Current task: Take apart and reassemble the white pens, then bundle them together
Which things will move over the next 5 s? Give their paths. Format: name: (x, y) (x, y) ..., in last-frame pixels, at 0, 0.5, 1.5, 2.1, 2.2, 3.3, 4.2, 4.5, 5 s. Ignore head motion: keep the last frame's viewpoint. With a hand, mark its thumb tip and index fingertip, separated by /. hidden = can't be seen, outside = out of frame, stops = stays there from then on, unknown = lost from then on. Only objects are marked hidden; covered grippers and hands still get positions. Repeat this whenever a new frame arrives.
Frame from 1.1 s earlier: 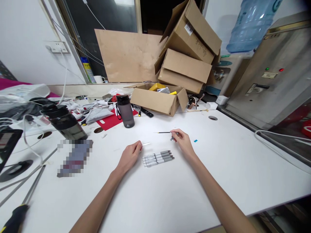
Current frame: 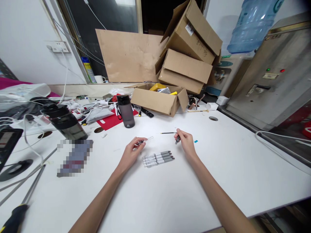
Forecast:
white pen barrel: (145, 140) (144, 140) (144, 145) (143, 143) (142, 143) (146, 146) (148, 145) stops
thin ink refill: (166, 133) (165, 134) (156, 141) (155, 138) (155, 138) hidden hidden hidden hidden
grey pen grip tip: (177, 140) (176, 140) (167, 144) (172, 134) (172, 134) (165, 139) (163, 143) stops
left hand: (145, 143)/(148, 141) (144, 142)/(148, 141) (148, 145)/(151, 143) (146, 143)/(149, 142) (146, 143)/(149, 142) (149, 146)/(152, 145) stops
right hand: (177, 129)/(175, 138) (175, 129)/(174, 139) (166, 139)/(166, 143) (172, 134)/(171, 133) (172, 133)/(171, 132) (164, 141)/(163, 139) stops

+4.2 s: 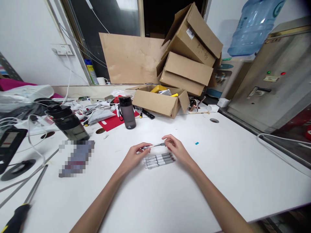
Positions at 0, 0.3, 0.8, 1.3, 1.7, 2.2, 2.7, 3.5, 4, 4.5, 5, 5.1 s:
white pen barrel: (149, 147) (150, 148) (150, 147) (152, 148) (152, 148) (153, 150) (152, 149) (156, 150) (173, 142) (178, 140) stops
grey pen grip tip: (164, 144) (164, 145) (164, 145) (164, 146) (164, 147) (163, 147) (163, 148) (165, 150) (166, 151) (170, 149) stops
left hand: (151, 148)/(154, 147) (151, 149)/(154, 148) (151, 149)/(155, 148) (152, 149)/(155, 148) (152, 149)/(156, 149) (153, 150)/(156, 150) (153, 148)/(155, 151) (156, 151)/(157, 156) (149, 144)/(155, 148) (144, 143)/(149, 147) stops
right hand: (166, 142)/(163, 141) (166, 142)/(162, 142) (166, 143)/(162, 142) (166, 142)/(162, 143) (165, 143)/(161, 144) (164, 144)/(161, 145) (165, 144)/(162, 147) (159, 146)/(155, 147) (179, 130)/(179, 134) (185, 132)/(187, 134) stops

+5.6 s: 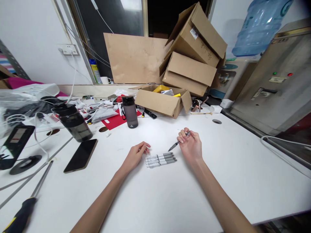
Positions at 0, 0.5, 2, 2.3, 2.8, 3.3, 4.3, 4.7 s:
white pen barrel: (181, 139) (180, 140) (156, 146) (154, 149) (157, 144) (156, 153) (159, 153) (159, 154)
grey pen grip tip: (173, 147) (170, 147) hidden hidden (167, 143) (166, 152) hidden hidden
left hand: (148, 144)/(151, 149) (148, 145)/(151, 149) (155, 148)/(157, 145) (155, 148)/(155, 148) (148, 146)/(149, 147) (148, 154)/(149, 155) (153, 148)/(154, 144) (152, 147)/(152, 142)
right hand: (189, 131)/(189, 133) (188, 131)/(188, 133) (161, 148)/(158, 147) (164, 145)/(161, 148) (170, 142)/(169, 144) (169, 149)/(167, 151) (165, 144)/(161, 146) (165, 142)/(162, 143)

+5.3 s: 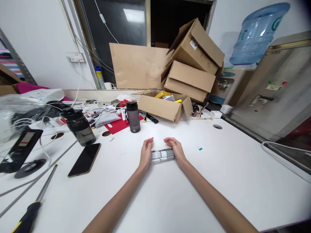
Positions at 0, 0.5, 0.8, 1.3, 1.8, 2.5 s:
white pen barrel: (160, 151) (159, 140) stops
bunch of white pens: (163, 156) (162, 145) stops
left hand: (152, 142)/(153, 140) (152, 133)/(154, 132) (153, 133)/(155, 132) (151, 134)/(153, 132) (146, 135)/(149, 133) (144, 151)/(147, 153)
right hand: (169, 140)/(166, 140) (167, 132)/(164, 132) (166, 133)/(163, 133) (167, 134)/(164, 133) (174, 134)/(170, 134) (178, 144)/(174, 145)

